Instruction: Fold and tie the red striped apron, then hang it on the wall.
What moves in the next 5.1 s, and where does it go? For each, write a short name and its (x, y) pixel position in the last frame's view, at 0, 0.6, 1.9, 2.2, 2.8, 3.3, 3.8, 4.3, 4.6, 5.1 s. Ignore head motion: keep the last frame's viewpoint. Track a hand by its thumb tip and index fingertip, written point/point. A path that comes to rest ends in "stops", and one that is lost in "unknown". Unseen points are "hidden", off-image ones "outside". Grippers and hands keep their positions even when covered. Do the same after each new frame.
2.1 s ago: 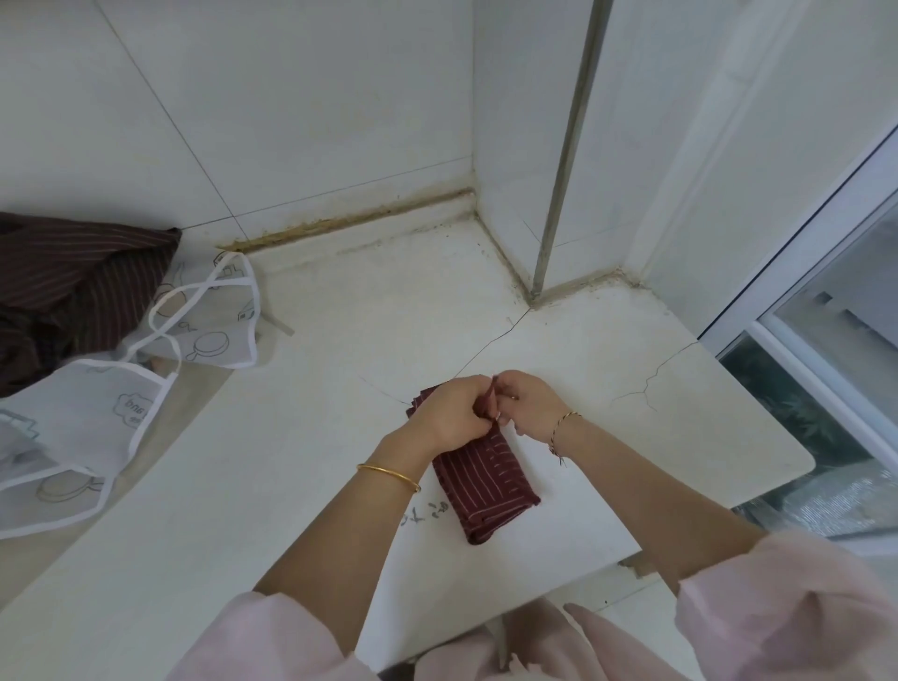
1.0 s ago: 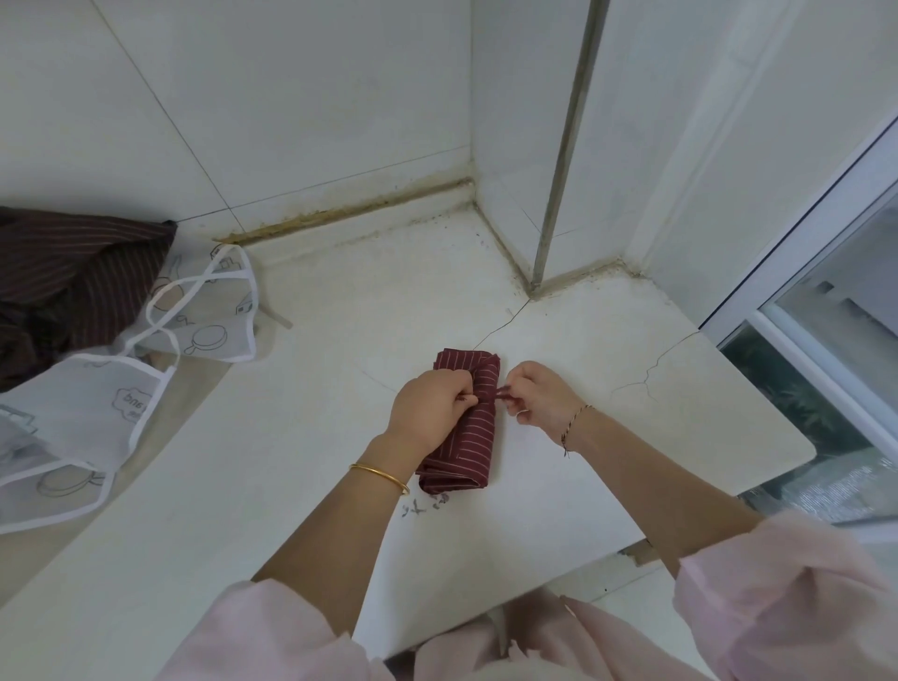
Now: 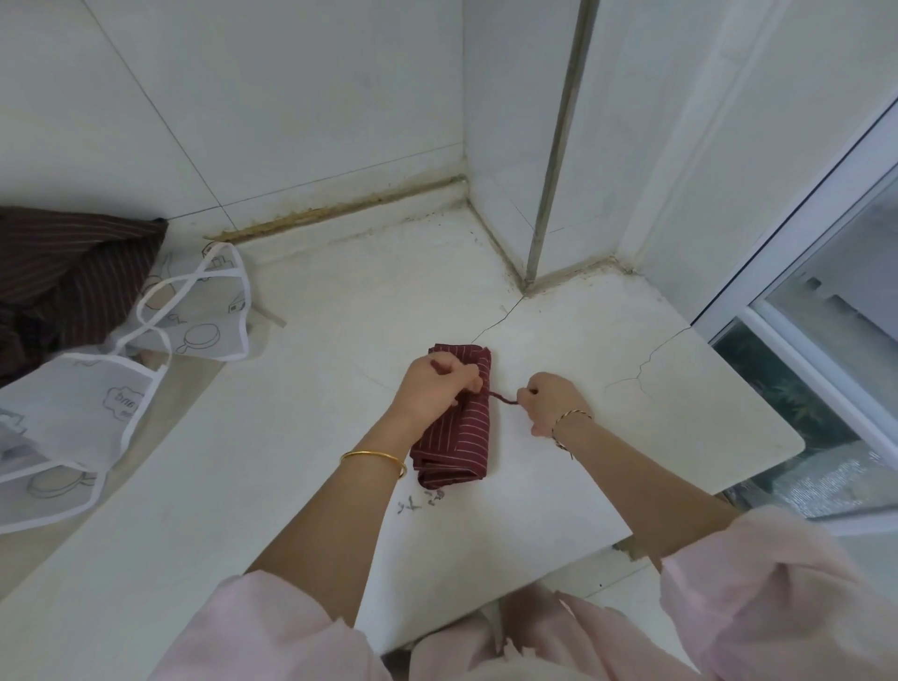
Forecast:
red striped apron: (460, 418) (462, 431) (471, 411) (467, 404) (492, 382) (734, 220) outside outside outside outside
left hand: (474, 370)/(473, 386) (481, 376)/(475, 393) (475, 388)/(477, 380) (458, 380)/(455, 387) (480, 359)/(475, 364) (715, 151)/(724, 157) outside outside unknown
right hand: (527, 394)/(533, 406) (504, 354)/(486, 365) (484, 389)/(484, 387) (506, 399)/(515, 383) (514, 388)/(502, 377) (749, 201)/(708, 193) outside outside outside outside

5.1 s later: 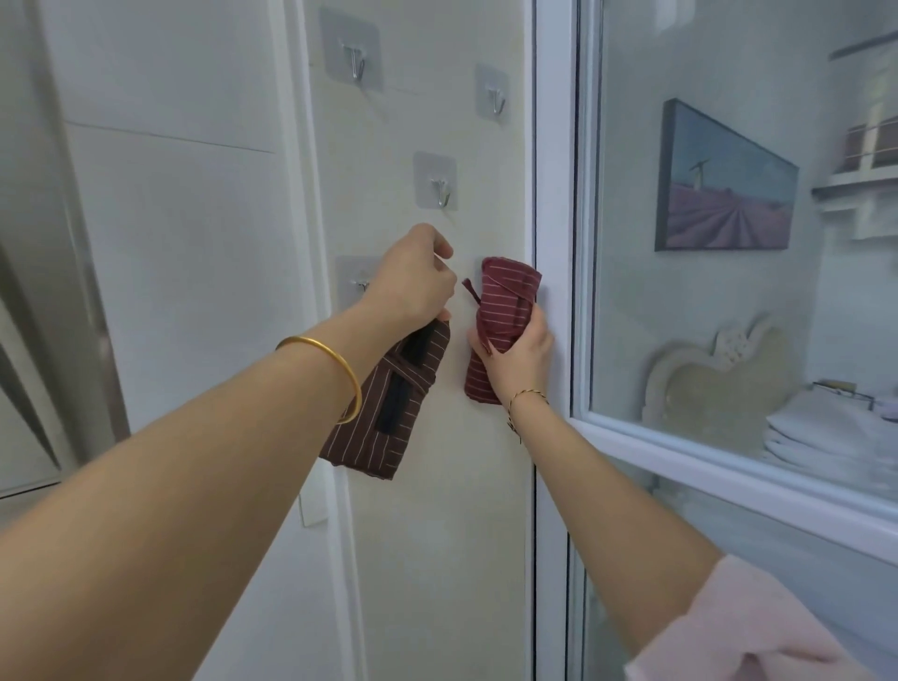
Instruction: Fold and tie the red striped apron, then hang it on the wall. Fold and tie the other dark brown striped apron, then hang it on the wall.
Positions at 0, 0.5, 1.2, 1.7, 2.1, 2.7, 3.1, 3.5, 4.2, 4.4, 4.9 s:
left hand: (438, 265)/(446, 250) (450, 312)/(468, 304) outside unknown
right hand: (466, 322)/(522, 303) (502, 381)/(527, 344) outside outside outside outside outside outside outside outside outside

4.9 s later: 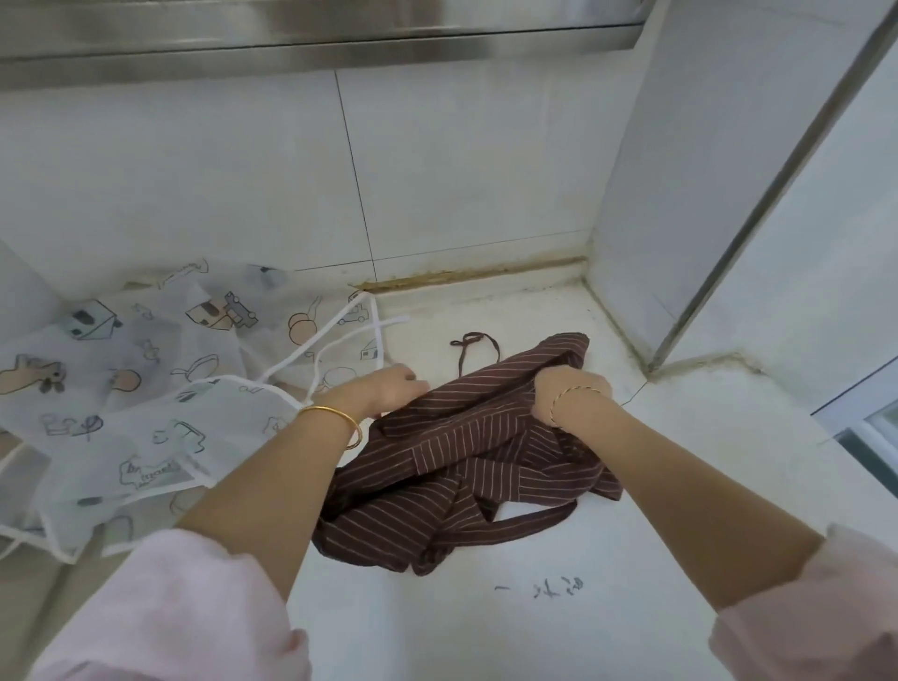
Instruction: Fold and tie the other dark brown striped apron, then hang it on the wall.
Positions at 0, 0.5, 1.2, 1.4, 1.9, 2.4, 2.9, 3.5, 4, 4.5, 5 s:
dark brown striped apron: (463, 456) (468, 527) (475, 515) (474, 510) (475, 516) (476, 518) (474, 519) (471, 517) (470, 514) (479, 447) (468, 404)
left hand: (420, 384)/(411, 380) (449, 416)/(449, 425) (445, 368)/(448, 371) (451, 366)/(447, 357) (467, 358)/(473, 351) (461, 369)/(469, 347) (490, 353)/(491, 351) (436, 308)/(442, 312) (417, 383)/(391, 374) (467, 340)/(466, 340) (469, 377)/(471, 397)
right hand: (544, 401)/(549, 412) (486, 372)/(480, 358) (461, 369)/(461, 372) (474, 363)/(471, 370) (479, 358)/(481, 370) (481, 351)/(487, 362) (499, 342)/(494, 350) (491, 352)/(492, 361) (567, 338)/(567, 329) (585, 421)/(609, 387) (547, 345)/(559, 347)

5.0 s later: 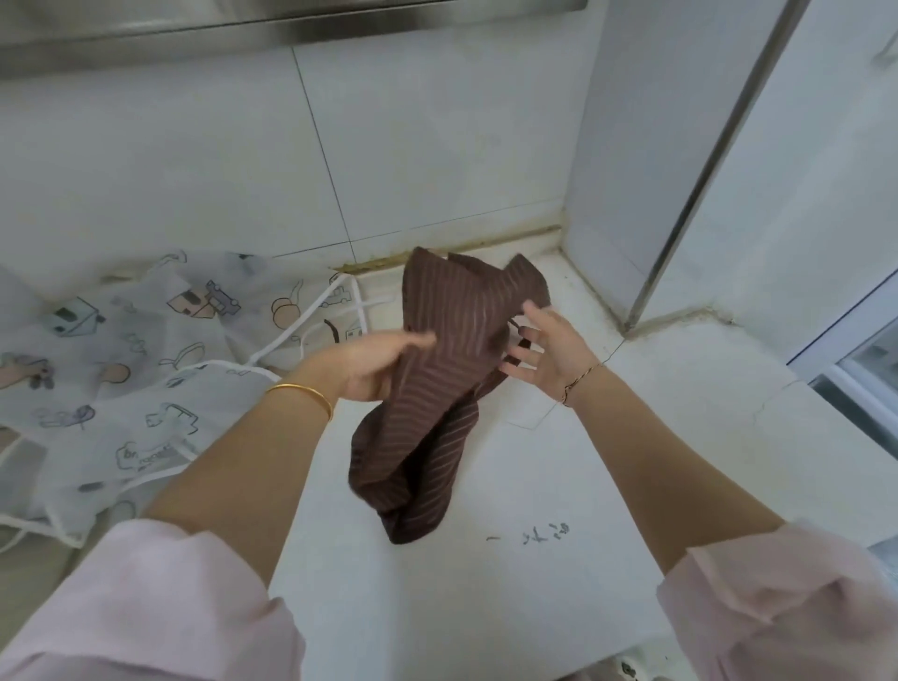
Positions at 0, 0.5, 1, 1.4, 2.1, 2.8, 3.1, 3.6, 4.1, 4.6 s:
dark brown striped apron: (446, 365) (449, 417) (505, 433) (614, 496) (585, 505) (602, 502) (652, 467) (824, 662) (874, 641) outside
left hand: (445, 339)/(451, 361) (446, 338)/(434, 301) (506, 352)/(488, 355) (541, 621)/(499, 566) (487, 521)/(480, 530) (505, 406)/(505, 438) (545, 428)/(532, 425) (816, 513)/(780, 529) outside/(706, 542) (805, 591)/(809, 562)
right hand: (519, 305)/(534, 309) (528, 386)/(517, 364) (597, 420)/(603, 347) (739, 521)/(698, 495) (552, 569)/(510, 515) (568, 435)/(554, 435) (726, 424)/(690, 421) (820, 570)/(774, 465) outside outside

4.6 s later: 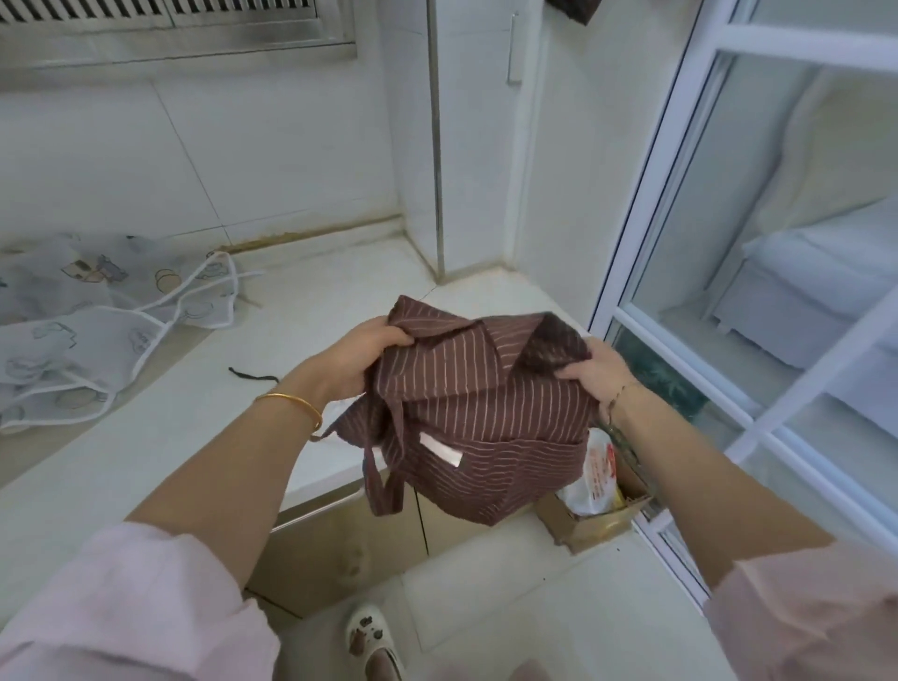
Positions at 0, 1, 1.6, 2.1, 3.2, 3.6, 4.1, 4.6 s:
dark brown striped apron: (470, 414) (496, 477) (491, 469) (442, 474) (465, 449) (489, 512) (469, 476) (405, 464)
left hand: (414, 341)/(429, 335) (478, 396)/(469, 403) (453, 367)/(490, 354) (429, 329)/(469, 326) (380, 334)/(393, 339) (393, 437)/(396, 451) (377, 395)/(382, 391) (310, 357)/(322, 367)
right hand: (553, 372)/(548, 355) (535, 398)/(528, 369) (513, 372)/(496, 369) (542, 417)/(523, 376) (573, 336)/(560, 338) (587, 423)/(578, 423) (576, 348)/(565, 355) (454, 298)/(449, 314)

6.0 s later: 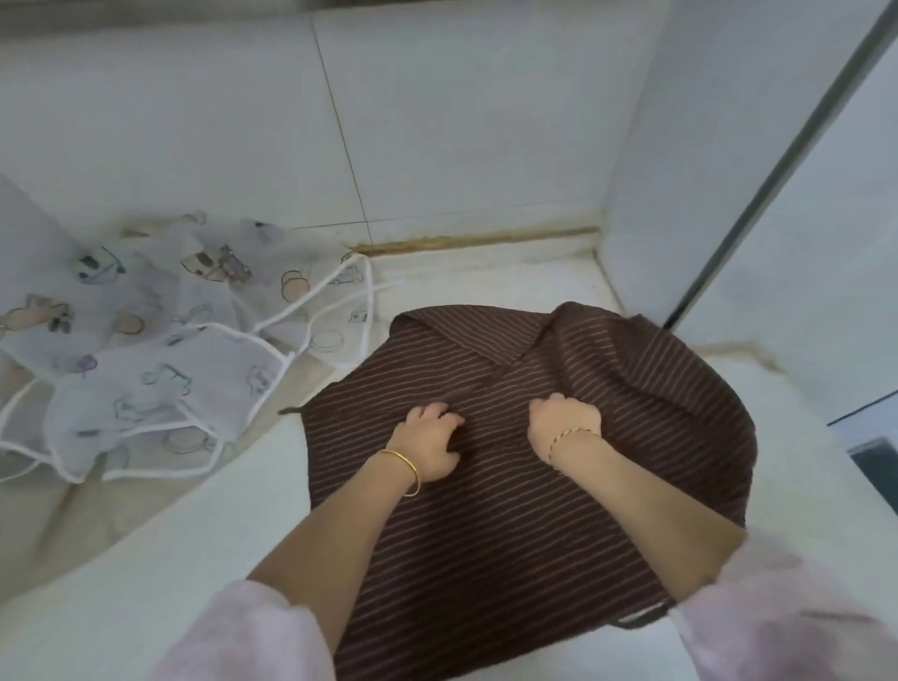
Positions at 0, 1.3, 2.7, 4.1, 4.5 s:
dark brown striped apron: (512, 470) (500, 433) (524, 445) (533, 452) (516, 457)
left hand: (457, 450)/(459, 413) (390, 341)/(379, 333) (504, 444)/(500, 384) (511, 476)/(512, 440) (540, 577)/(529, 558)
right hand: (541, 423)/(540, 413) (573, 283)/(555, 286) (540, 375)/(526, 357) (568, 444)/(568, 407) (530, 490)/(525, 455)

